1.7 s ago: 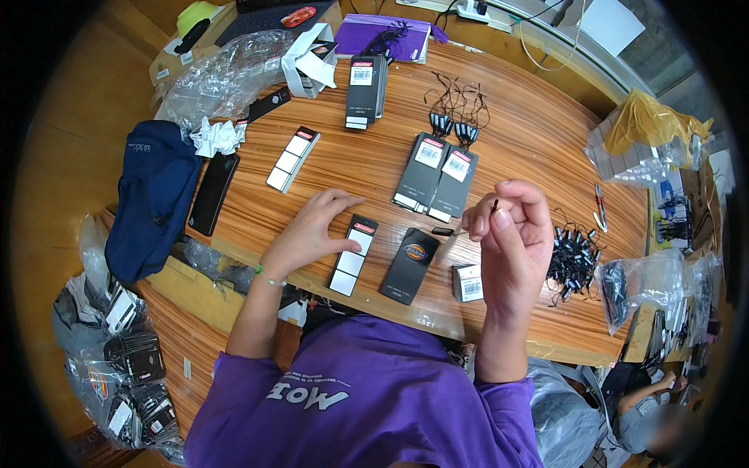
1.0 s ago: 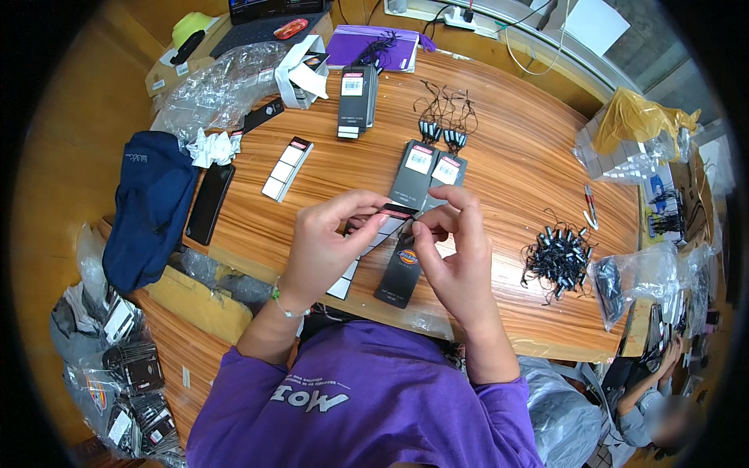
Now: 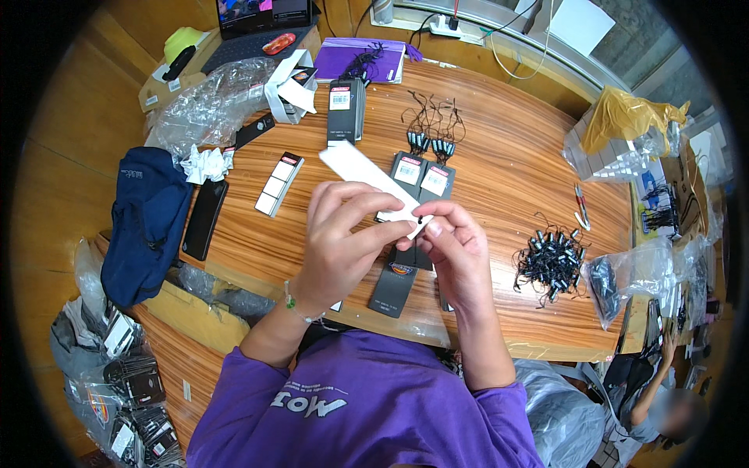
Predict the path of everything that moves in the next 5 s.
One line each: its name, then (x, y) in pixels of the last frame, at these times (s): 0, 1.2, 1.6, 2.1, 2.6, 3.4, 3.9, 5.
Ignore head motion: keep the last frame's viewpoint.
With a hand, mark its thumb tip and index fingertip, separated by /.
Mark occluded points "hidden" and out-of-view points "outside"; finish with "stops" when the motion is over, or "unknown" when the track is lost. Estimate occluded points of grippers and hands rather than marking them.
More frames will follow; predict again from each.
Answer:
black hang tag with barcode label: (420, 227) (429, 246) (437, 217) (405, 240) (400, 257) (403, 254) (407, 267) (394, 275)
black string with seal: (420, 220) (419, 244) (448, 230) (390, 226) (403, 229) (412, 232) (421, 247) (415, 203)
left hand: (394, 232)/(405, 224) (408, 234)/(415, 218) (425, 248)/(421, 199) (401, 239)/(397, 218) (406, 241)/(402, 222) (401, 242)/(397, 234) (410, 256)/(408, 243) (389, 210)/(383, 170)
right hand: (423, 224)/(419, 208) (515, 199)/(503, 195) (516, 191)/(508, 178) (453, 223)/(463, 205) (426, 239)/(436, 227) (422, 238)/(435, 223) (438, 238)/(441, 219) (429, 213)/(397, 237)

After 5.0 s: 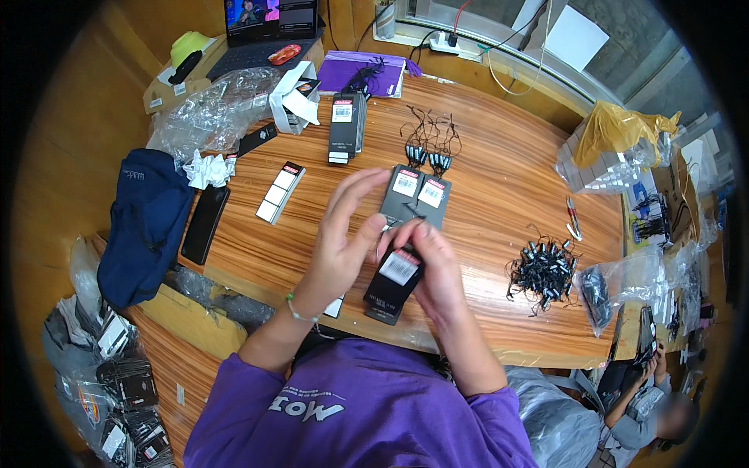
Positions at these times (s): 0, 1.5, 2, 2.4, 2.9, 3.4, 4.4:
black hang tag with barcode label: (392, 282) (428, 207) stops
black string with seal: (413, 213) (453, 146) (440, 162) (440, 162) (440, 162) hidden hidden
black logo hang tag: (391, 292) (391, 292) (391, 292) (391, 292) (383, 293) (423, 304) (415, 296)
small barcode label: (450, 300) (450, 300) (450, 300) (450, 300) (458, 293) (433, 297) (424, 291)
left hand: (389, 219)/(385, 181) (429, 198)/(432, 172) (391, 239)/(388, 199) (393, 295)/(401, 245) (389, 287)/(395, 266) (422, 295)/(427, 270) (416, 290)/(421, 266)
right hand: (427, 223)/(397, 245) (471, 73)/(455, 84) (455, 101)/(459, 99) (454, 298)/(457, 272) (460, 292)/(460, 277) (438, 296)/(452, 272) (547, 300)/(555, 296)

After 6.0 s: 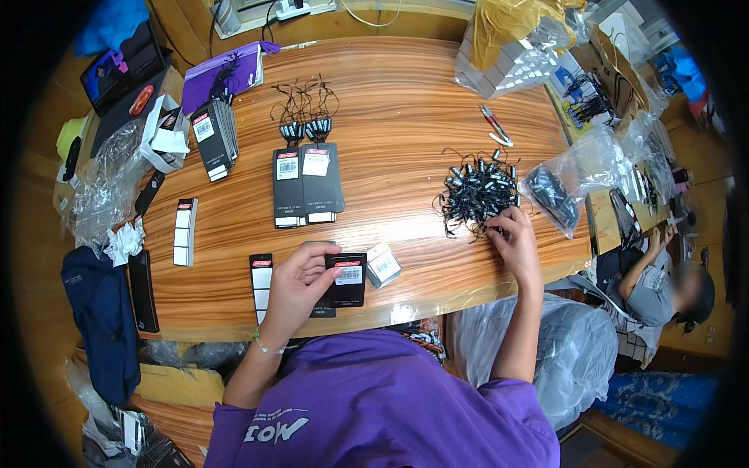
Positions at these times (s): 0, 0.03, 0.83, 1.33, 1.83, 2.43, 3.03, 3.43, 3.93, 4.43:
black logo hang tag: (344, 280) (345, 281) (419, 253) (365, 226) (323, 210) (321, 200) (318, 204) (276, 169) (286, 187) (280, 262)
small barcode label: (349, 273) (350, 274) (424, 251) (364, 225) (317, 207) (313, 200) (308, 196) hidden hidden hidden
black string with seal: (489, 228) (489, 229) (436, 199) (386, 189) (339, 198) (335, 195) (326, 195) (322, 215) (355, 168) (287, 233)
left hand: (340, 274)/(336, 249) (341, 275)/(337, 249) (417, 243)/(427, 231) (356, 224)/(362, 203) (315, 208)/(303, 191) (314, 205)/(301, 186) (317, 205)/(307, 188) (306, 208)/(312, 196) (310, 216)/(317, 205) (262, 251)/(250, 222)
right hand: (496, 232)/(494, 225) (496, 231)/(496, 224) (455, 183)/(459, 171) (496, 147)/(486, 125) (346, 203)/(345, 198) (341, 196)/(342, 194) (332, 193)/(334, 195) (332, 189)/(330, 172) (383, 138)/(377, 134) (286, 186)/(289, 169)

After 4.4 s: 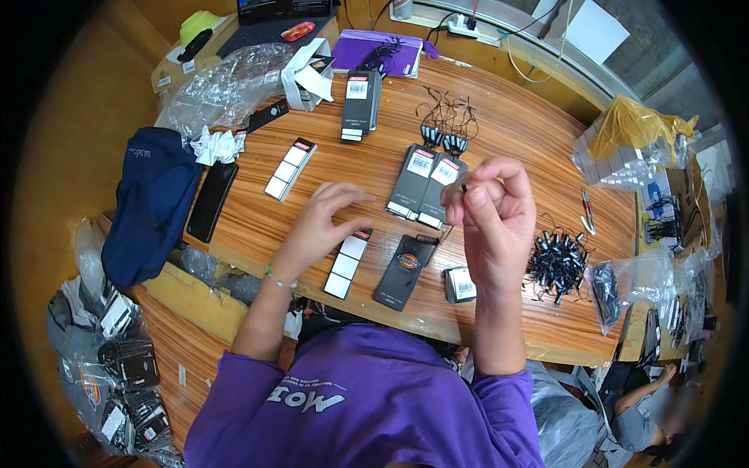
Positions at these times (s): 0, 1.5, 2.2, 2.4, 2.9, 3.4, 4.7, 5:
black logo hang tag: (431, 245) (468, 217) (454, 161) (487, 174) (479, 166) (472, 159) (448, 195) (448, 187)
small barcode label: hidden (474, 210) (486, 175) (489, 164) (486, 158) (475, 161) (446, 179) (432, 171)
black string with seal: (451, 225) (473, 147) (479, 141) (471, 165) (470, 155) (461, 134) (467, 155) (469, 160)
narrow white strip tag: (348, 261) (462, 144) (439, 94) (457, 140) (451, 145) hidden hidden hidden
left hand: (368, 226)/(371, 195) (461, 147)/(464, 136) (454, 151)/(469, 145) (457, 146)/(464, 133) (476, 163)/(475, 146) (463, 142)/(465, 122) (464, 160)/(471, 140) (463, 164)/(469, 145)
right hand: (474, 189)/(476, 176) (482, 151)/(493, 125) (500, 133)/(493, 131) (569, 132)/(559, 128) (578, 137)/(571, 130) (506, 137)/(505, 130) (490, 143)/(488, 128) (484, 143)/(485, 127)

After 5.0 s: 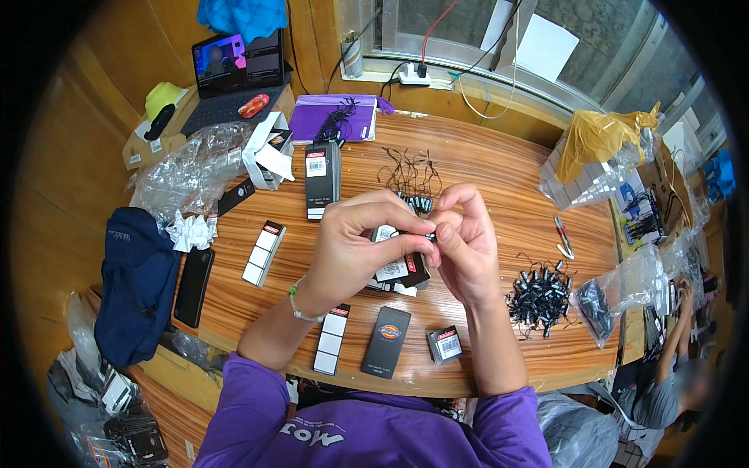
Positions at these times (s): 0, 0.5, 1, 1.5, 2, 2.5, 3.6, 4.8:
black logo hang tag: (412, 269) (428, 227) (412, 256) (408, 252) (380, 233) (386, 248) (385, 259) (385, 259)
small barcode label: (392, 262) (424, 228) (409, 227) (412, 230) (384, 213) (382, 227) stops
black string with seal: (429, 236) (457, 190) (467, 180) (465, 190) (443, 186) (405, 182) (397, 202) (397, 202)
narrow white strip tag: hidden hidden (433, 284) (380, 287) (343, 256) (369, 270) stops
black logo hang tag: (385, 342) (385, 342) (385, 342) (385, 342) (385, 342) (385, 342) (385, 342) (413, 335)
small barcode label: (447, 344) (447, 344) (447, 344) (447, 344) (447, 344) (447, 344) (447, 344) (410, 323)
left hand: (423, 247)/(425, 228) (429, 212)/(423, 175) (431, 228)/(429, 191) (430, 236)/(432, 200) (400, 217)/(407, 193) (388, 231)/(387, 212) (387, 346)/(389, 308) (397, 327)/(397, 299)
right hand: (440, 223)/(441, 202) (461, 199)/(456, 160) (470, 185)/(465, 180) (482, 180)/(471, 174) (503, 165)/(495, 161) (436, 112)/(434, 111) (454, 334)/(452, 309) (529, 271)/(531, 269)

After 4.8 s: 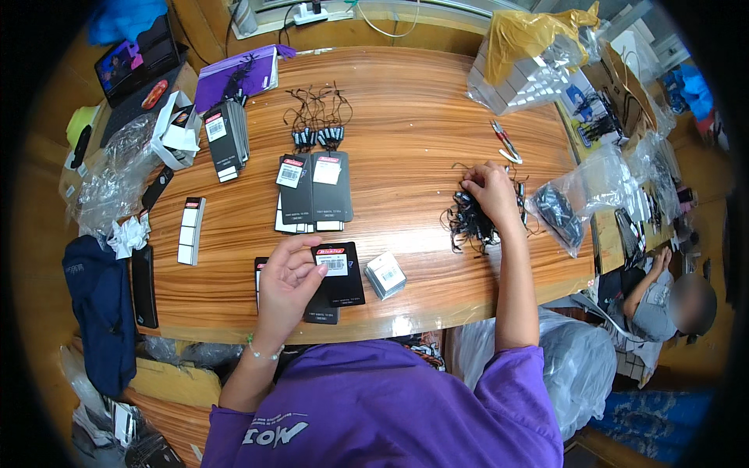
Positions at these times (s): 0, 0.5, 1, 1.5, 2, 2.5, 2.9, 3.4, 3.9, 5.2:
black logo hang tag: (341, 274) (340, 262) (385, 181) (333, 166) (327, 144) (294, 111) (296, 114) (295, 106) (296, 109) (299, 102)
small barcode label: (331, 261) (334, 251) (391, 170) (341, 157) (333, 132) (298, 101) (303, 101) (302, 97) (299, 99) hidden
black string with seal: (470, 184) (509, 154) (398, 113) (368, 98) (373, 102) (331, 124) (325, 128) (324, 128) hidden (307, 129)
left hand: (323, 268)/(316, 238) (327, 256)/(331, 229) (377, 172)/(393, 154) (332, 152)/(345, 138) (325, 135)/(335, 115) (291, 108)/(287, 74) (296, 112)/(292, 77) (294, 108)/(285, 81) (294, 109)/(282, 83) (302, 116)/(299, 91)
right hand: (471, 182)/(474, 180) (514, 147)/(515, 147) (407, 100)/(400, 91) (405, 54)/(399, 38) (461, 45)/(459, 30) (334, 82)/(336, 65) (323, 90)/(326, 72) (323, 89)/(329, 65) (317, 96)/(325, 66) (319, 94)/(325, 68)

